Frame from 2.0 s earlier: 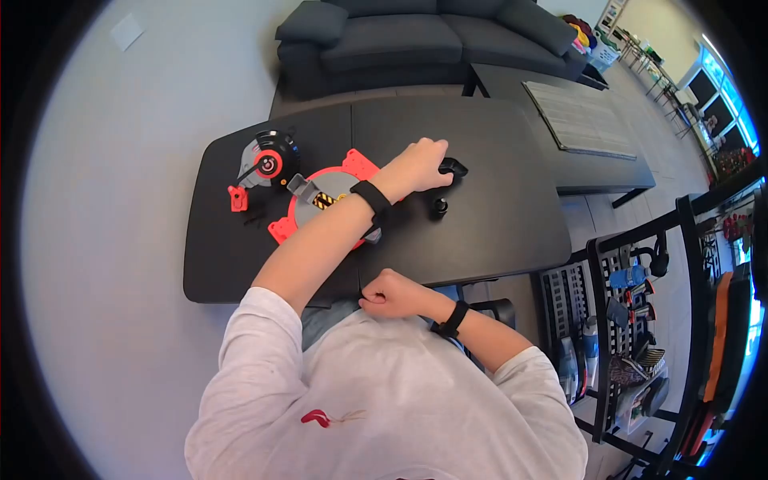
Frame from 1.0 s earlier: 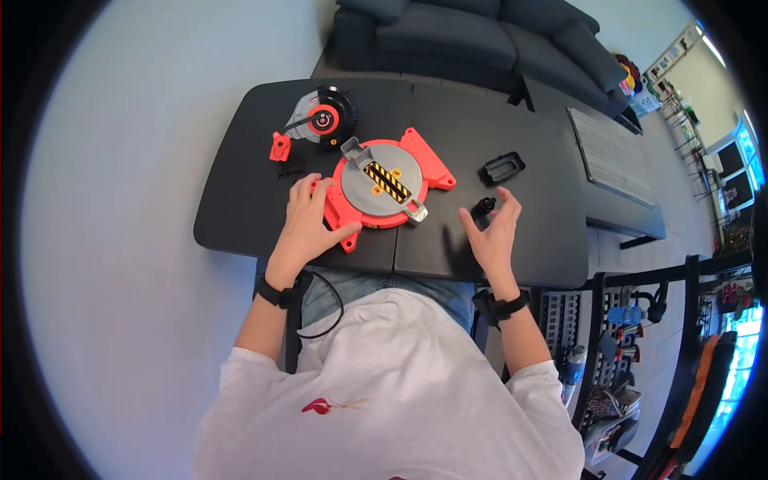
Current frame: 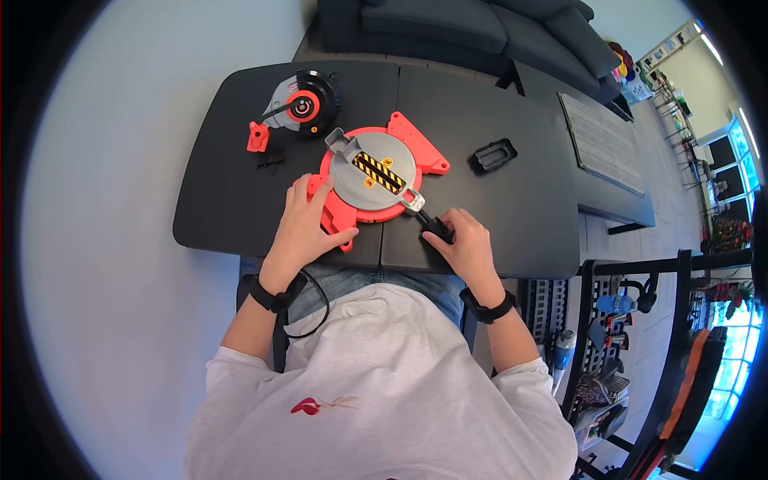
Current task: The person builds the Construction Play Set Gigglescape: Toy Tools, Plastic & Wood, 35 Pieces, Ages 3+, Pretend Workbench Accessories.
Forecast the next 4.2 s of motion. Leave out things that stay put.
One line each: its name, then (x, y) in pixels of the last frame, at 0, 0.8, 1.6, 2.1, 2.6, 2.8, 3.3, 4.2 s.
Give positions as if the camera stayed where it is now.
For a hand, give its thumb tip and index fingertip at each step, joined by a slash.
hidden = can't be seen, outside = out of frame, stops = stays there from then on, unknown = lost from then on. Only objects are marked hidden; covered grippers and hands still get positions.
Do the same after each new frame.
right hand: (429, 236)/(444, 225) (428, 232)/(441, 221) (427, 228)/(438, 213) (430, 222)/(441, 204) stops

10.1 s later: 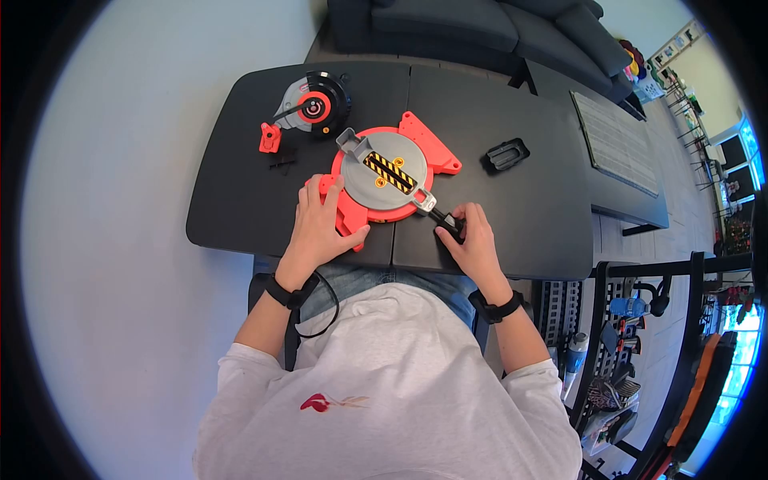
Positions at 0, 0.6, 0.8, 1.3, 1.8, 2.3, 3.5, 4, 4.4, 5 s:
black screw-in handle knob: (449, 223) (471, 218) (471, 219) (462, 218) stops
left hand: (363, 232)/(339, 178) (362, 229)/(340, 179) (362, 230)/(338, 179) (365, 231)/(338, 178) (362, 233)/(338, 179) (362, 235)/(340, 180) (345, 219)/(333, 168) (279, 136)/(265, 112) (281, 134)/(272, 121) (280, 135)/(272, 116)
right hand: (439, 231)/(451, 210) (456, 222)/(469, 205) (456, 223)/(469, 207) (470, 213)/(483, 205) (414, 265)/(424, 263) (416, 259)/(424, 257) stops

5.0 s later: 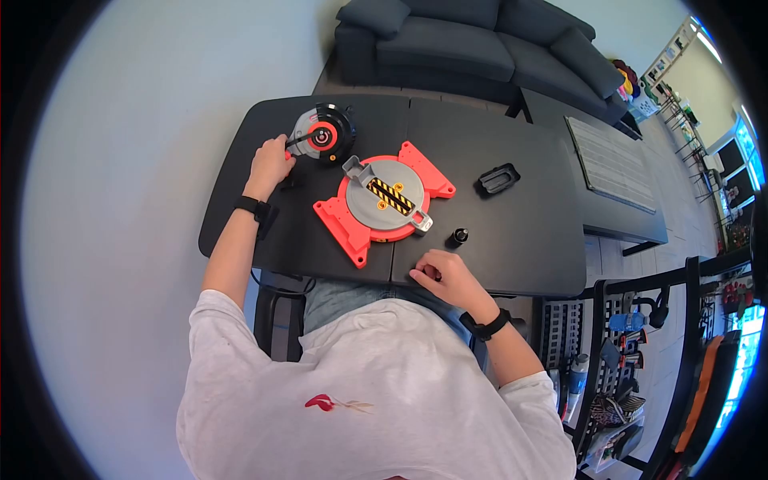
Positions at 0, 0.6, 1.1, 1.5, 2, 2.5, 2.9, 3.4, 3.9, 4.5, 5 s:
black screw-in handle knob: (457, 238) (457, 238) (460, 239) (453, 241) (445, 242) stops
left hand: (291, 161)/(284, 143) (294, 158)/(284, 146) (345, 204)/(337, 178) (371, 244)/(373, 213) stops
right hand: (413, 274)/(420, 271) (413, 275)/(421, 272) (454, 238)/(472, 232) (442, 250)/(448, 231) (437, 249)/(447, 233) (436, 239)/(442, 226) (436, 245)/(445, 226) (437, 241)/(446, 222) (437, 242)/(445, 223) (434, 245)/(444, 220) (436, 245)/(449, 215)

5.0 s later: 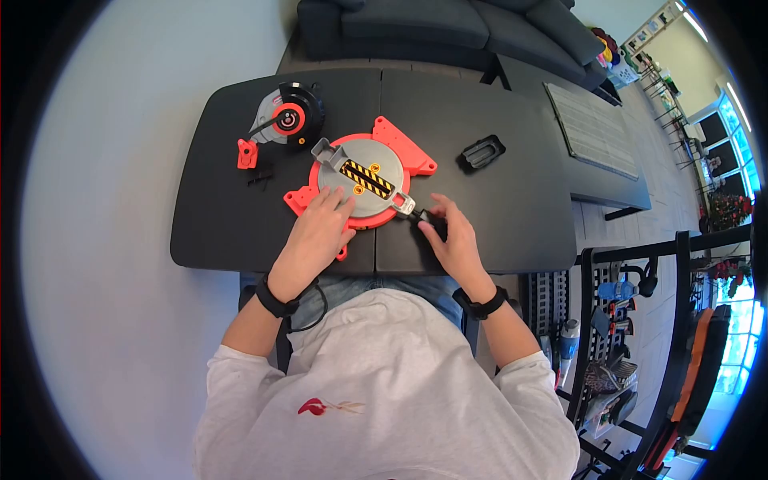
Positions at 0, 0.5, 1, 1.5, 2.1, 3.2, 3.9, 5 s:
right hand: (421, 229)/(433, 196) (419, 226)/(431, 197) (420, 227)/(429, 213) (419, 232)/(428, 209) (418, 229)/(428, 206) (420, 228)/(438, 189) (421, 226)/(430, 199) (421, 229)/(430, 209)

